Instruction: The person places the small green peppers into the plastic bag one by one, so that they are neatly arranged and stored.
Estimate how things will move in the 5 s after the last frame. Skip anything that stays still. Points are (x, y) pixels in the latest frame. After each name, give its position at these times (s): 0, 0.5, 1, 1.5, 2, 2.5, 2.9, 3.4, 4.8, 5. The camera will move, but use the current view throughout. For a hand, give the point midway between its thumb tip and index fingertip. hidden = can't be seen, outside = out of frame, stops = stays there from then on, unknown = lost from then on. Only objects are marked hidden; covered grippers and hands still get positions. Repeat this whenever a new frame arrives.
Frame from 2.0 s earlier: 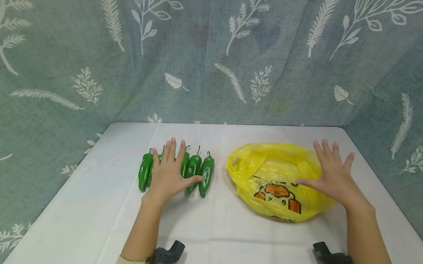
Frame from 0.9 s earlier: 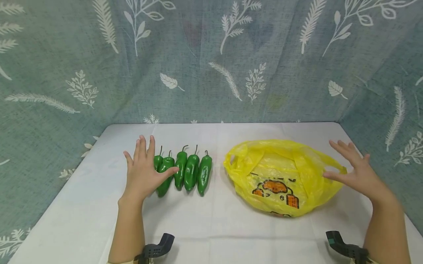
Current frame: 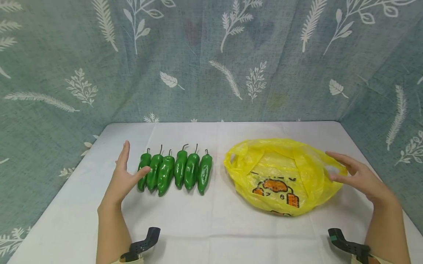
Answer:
small green pepper: (143, 170) (143, 170) (143, 170) (143, 170) (142, 169) (142, 167) (142, 165) (141, 165) (157, 150) (163, 150)
left hand: (132, 153) (128, 157) (132, 161) (133, 164) (134, 166) (135, 165) (135, 163) (135, 163) (150, 150) (157, 150)
right hand: (319, 162) (315, 165) (311, 167) (311, 167) (308, 169) stops

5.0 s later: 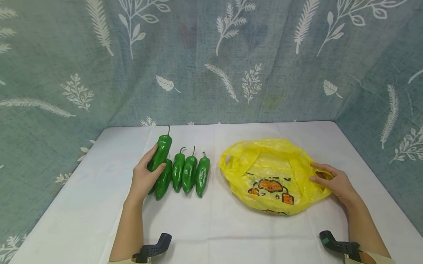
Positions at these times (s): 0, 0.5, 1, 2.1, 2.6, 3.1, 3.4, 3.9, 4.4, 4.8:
small green pepper: (160, 153) (179, 155) (194, 153) (236, 154) (250, 152) (261, 152) (262, 152) (264, 159) (263, 157) (261, 156)
left hand: (154, 153) (173, 156) (187, 154) (227, 155) (241, 154) (249, 152) (249, 151) (251, 155) (250, 155) (248, 153)

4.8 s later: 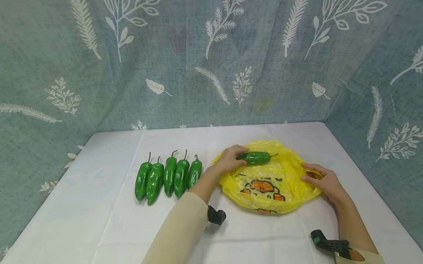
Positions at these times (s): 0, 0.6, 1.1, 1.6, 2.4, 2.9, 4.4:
left hand: (240, 155) (235, 156) (231, 153) (221, 152) (197, 153) (177, 157) (137, 156)

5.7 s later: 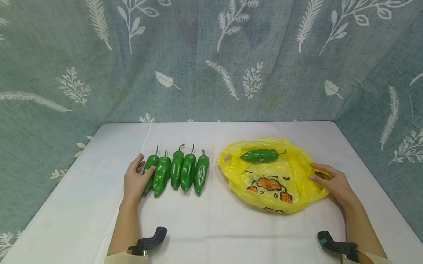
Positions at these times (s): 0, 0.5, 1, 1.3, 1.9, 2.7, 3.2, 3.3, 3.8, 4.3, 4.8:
small green pepper: (150, 172) (143, 171) (141, 170) (141, 169) (137, 166) (142, 161) (142, 155) (142, 154) (159, 142) (185, 133) (208, 128)
left hand: (140, 159) (136, 161) (133, 162) (133, 161) (129, 158) (136, 151) (136, 145) (136, 144) (154, 134) (179, 125) (204, 121)

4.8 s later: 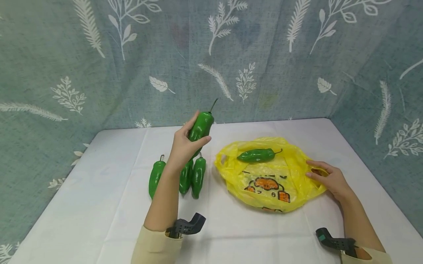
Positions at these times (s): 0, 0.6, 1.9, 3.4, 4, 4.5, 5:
small green pepper: (200, 130) (233, 131) (264, 154) (262, 164) (259, 166) stops
left hand: (197, 124) (230, 127) (256, 153) (255, 161) (252, 155) (248, 158) (241, 163)

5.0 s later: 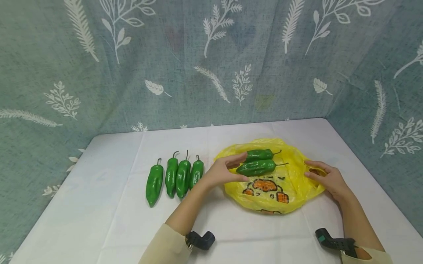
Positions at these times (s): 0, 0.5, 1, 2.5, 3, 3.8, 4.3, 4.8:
small green pepper: (154, 185) (154, 185) (154, 185) (154, 185) (154, 185) (155, 179) (152, 178) (148, 177)
left hand: (239, 165) (226, 167) (208, 166) (160, 172) (152, 172) (151, 175) (147, 174) (144, 173)

